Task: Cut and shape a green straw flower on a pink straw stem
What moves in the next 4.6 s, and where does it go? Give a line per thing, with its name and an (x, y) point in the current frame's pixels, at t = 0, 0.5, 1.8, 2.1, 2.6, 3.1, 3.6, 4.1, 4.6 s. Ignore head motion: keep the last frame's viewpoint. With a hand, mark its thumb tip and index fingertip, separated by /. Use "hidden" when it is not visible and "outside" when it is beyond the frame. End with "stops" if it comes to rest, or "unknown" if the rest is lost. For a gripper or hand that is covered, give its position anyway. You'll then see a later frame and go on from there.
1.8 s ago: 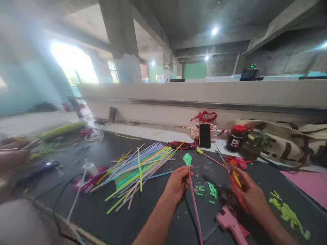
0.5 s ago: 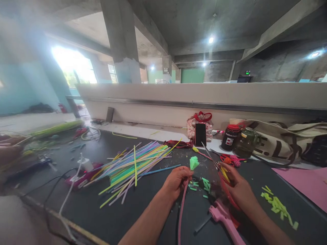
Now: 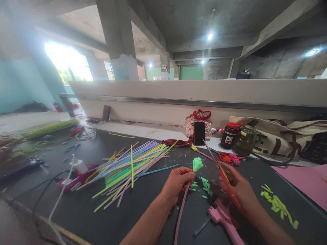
green straw flower on pink stem: (196, 166) (212, 187) (195, 168) (196, 168) (195, 167) (198, 169) (194, 166) (198, 169) (216, 190)
large red and yellow scissors: (222, 173) (222, 171) (217, 176) (217, 176) (217, 177) (217, 178) (217, 178) (223, 176) (221, 177)
left hand: (197, 174)/(194, 177) (210, 197)/(208, 197) (199, 173)/(195, 177) (200, 173)/(196, 177) (199, 173)/(195, 176) (201, 176)/(198, 180) (196, 171)/(197, 176) (200, 175)/(201, 181) (213, 191)/(219, 204)
right hand: (216, 178)/(218, 163) (217, 181)/(217, 166) (221, 182)/(216, 163) (221, 183)/(216, 164) (220, 183)/(216, 164) (219, 186)/(215, 165) (217, 184)/(216, 166) (217, 178)/(219, 164) (216, 186)/(215, 166)

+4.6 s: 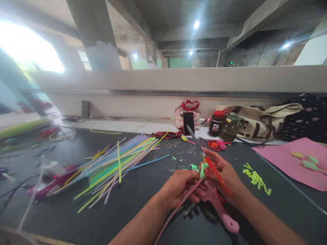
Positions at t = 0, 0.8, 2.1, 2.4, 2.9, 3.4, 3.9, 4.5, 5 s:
green straw flower on pink stem: (203, 174) (201, 173) (198, 168) (190, 158) (183, 152) (183, 154) (186, 159) (189, 160) (188, 161)
large red and yellow scissors: (208, 161) (204, 166) (202, 164) (213, 157) (211, 157) (208, 164) (205, 171) stops
left hand: (201, 174)/(206, 185) (198, 184)/(201, 185) (194, 178)/(196, 185) (190, 166)/(187, 170) (184, 160)/(181, 165) (184, 159)/(183, 165) (187, 166)/(186, 172) (186, 167)/(186, 173) (189, 165)/(188, 172)
right hand: (203, 169)/(203, 152) (200, 176)/(199, 156) (200, 172)/(202, 153) (207, 161)/(210, 149) (207, 165)/(208, 148) unknown

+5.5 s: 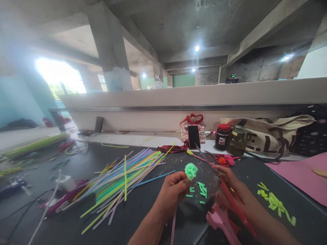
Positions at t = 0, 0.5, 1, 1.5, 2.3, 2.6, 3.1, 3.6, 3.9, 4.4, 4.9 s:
green straw flower on pink stem: (191, 172) (191, 177) (191, 176) (191, 177) (192, 177) (192, 179) (192, 180) (192, 179) (197, 177) (207, 188) (211, 194)
large red and yellow scissors: (222, 182) (215, 189) (214, 190) (215, 190) (215, 190) (215, 190) (216, 191) (214, 192) (222, 180) (225, 180) (227, 184)
left hand: (192, 179)/(187, 188) (193, 181)/(190, 189) (193, 181)/(190, 189) (193, 182)/(190, 191) (194, 183)/(191, 191) (195, 184)/(190, 192) (196, 185)/(192, 192) (197, 187)/(192, 192) (197, 185)/(193, 193) (207, 198)/(210, 201) (212, 202)/(212, 215)
right hand: (216, 191)/(212, 168) (214, 202)/(207, 172) (214, 205)/(205, 175) (212, 205)/(203, 175) (214, 204)/(205, 176) (215, 205)/(204, 176) (215, 204)/(204, 179) (213, 202)/(203, 178) (212, 191)/(211, 171) (212, 187)/(213, 168) (216, 193)/(211, 171)

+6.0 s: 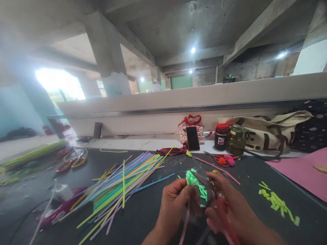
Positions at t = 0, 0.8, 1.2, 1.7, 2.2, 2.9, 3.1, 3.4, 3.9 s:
green straw flower on pink stem: (191, 180) (193, 182) (193, 182) (192, 182) (192, 180) (208, 192) (210, 197) (198, 186) (191, 185)
large red and yellow scissors: (215, 192) (214, 194) (214, 195) (213, 194) (213, 194) (221, 187) (222, 192) (224, 186) (215, 195)
left hand: (195, 185)/(196, 194) (197, 187)/(196, 204) (197, 186)/(195, 204) (197, 185)/(196, 204) (194, 185)/(195, 197) (209, 203)/(213, 212) (212, 205)/(217, 220) (200, 194)/(202, 204) (194, 192)/(194, 208)

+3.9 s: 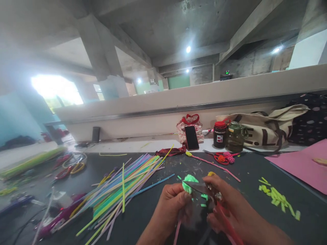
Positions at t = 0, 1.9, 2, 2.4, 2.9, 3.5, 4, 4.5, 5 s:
green straw flower on pink stem: (189, 186) (187, 182) (186, 181) (187, 184) (187, 184) (187, 184) (186, 182) (186, 177) (185, 178)
large red and yellow scissors: (214, 194) (219, 187) (215, 191) (211, 195) stops
left hand: (192, 193)/(192, 208) (192, 192)/(190, 194) (192, 192)/(189, 194) (194, 192)/(190, 196) (193, 193)/(189, 198) (193, 192)/(191, 198) (194, 191)/(191, 196) (187, 183)/(193, 191) (190, 184)/(191, 201)
right hand: (213, 217)/(202, 188) (207, 196)/(207, 175) (206, 204)/(205, 179) (209, 213)/(201, 184) (208, 212)/(200, 190) (209, 211)/(200, 190) (207, 207)/(198, 189) unknown

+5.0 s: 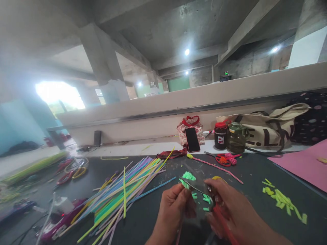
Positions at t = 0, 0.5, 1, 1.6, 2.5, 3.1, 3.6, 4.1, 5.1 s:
green straw flower on pink stem: (186, 182) (186, 184) (186, 183) (186, 181) (210, 203) (185, 182) (189, 185) (190, 186) (208, 199)
large red and yellow scissors: (213, 197) (213, 198) (213, 195) (214, 193) (225, 188) (213, 199) (212, 198) (212, 198) (223, 186)
left hand: (191, 187)/(193, 205) (190, 188)/(191, 210) (189, 188)/(191, 206) (190, 187)/(191, 202) (210, 211)/(216, 220) (190, 189)/(189, 192) (195, 192)/(194, 197) (197, 193)/(198, 197) (209, 210)/(208, 211)
right hand: (211, 215)/(202, 189) (213, 216)/(203, 190) (213, 211)/(202, 186) (212, 205)/(204, 184) (213, 207)/(209, 180) (208, 213)/(203, 186) (207, 215)/(201, 187) (206, 212)/(201, 190) (212, 204)/(210, 180)

